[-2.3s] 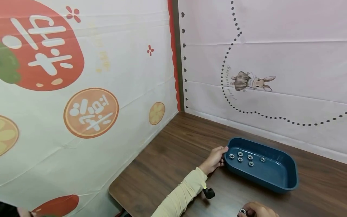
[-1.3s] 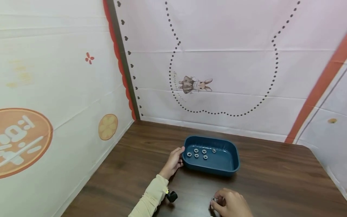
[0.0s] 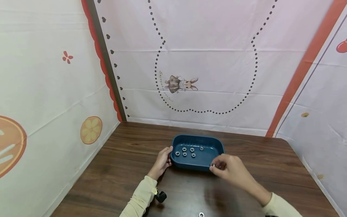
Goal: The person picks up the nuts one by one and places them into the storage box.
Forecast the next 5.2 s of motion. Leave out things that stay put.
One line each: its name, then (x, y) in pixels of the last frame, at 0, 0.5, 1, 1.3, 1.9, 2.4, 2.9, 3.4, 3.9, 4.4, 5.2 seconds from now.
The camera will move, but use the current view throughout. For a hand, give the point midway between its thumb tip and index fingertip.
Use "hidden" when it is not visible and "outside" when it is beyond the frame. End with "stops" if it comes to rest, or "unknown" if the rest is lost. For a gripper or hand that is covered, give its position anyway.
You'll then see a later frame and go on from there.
silver hex nut: (213, 166) (207, 148) (201, 149) (201, 149) (200, 152) stops
right hand: (209, 169) (203, 150) (198, 152) (197, 152) (196, 154) (201, 151) (210, 191) (203, 215) outside stops

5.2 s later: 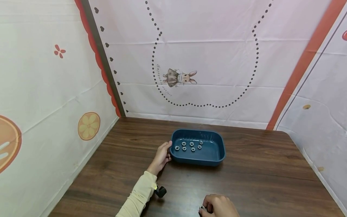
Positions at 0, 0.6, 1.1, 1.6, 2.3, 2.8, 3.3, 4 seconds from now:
silver hex nut: (202, 209) (208, 201) (215, 174) (216, 157) (217, 144) (210, 141) (205, 143) (205, 149)
right hand: (201, 212) (206, 204) (214, 178) (214, 160) (215, 146) (208, 142) (204, 144) (203, 149)

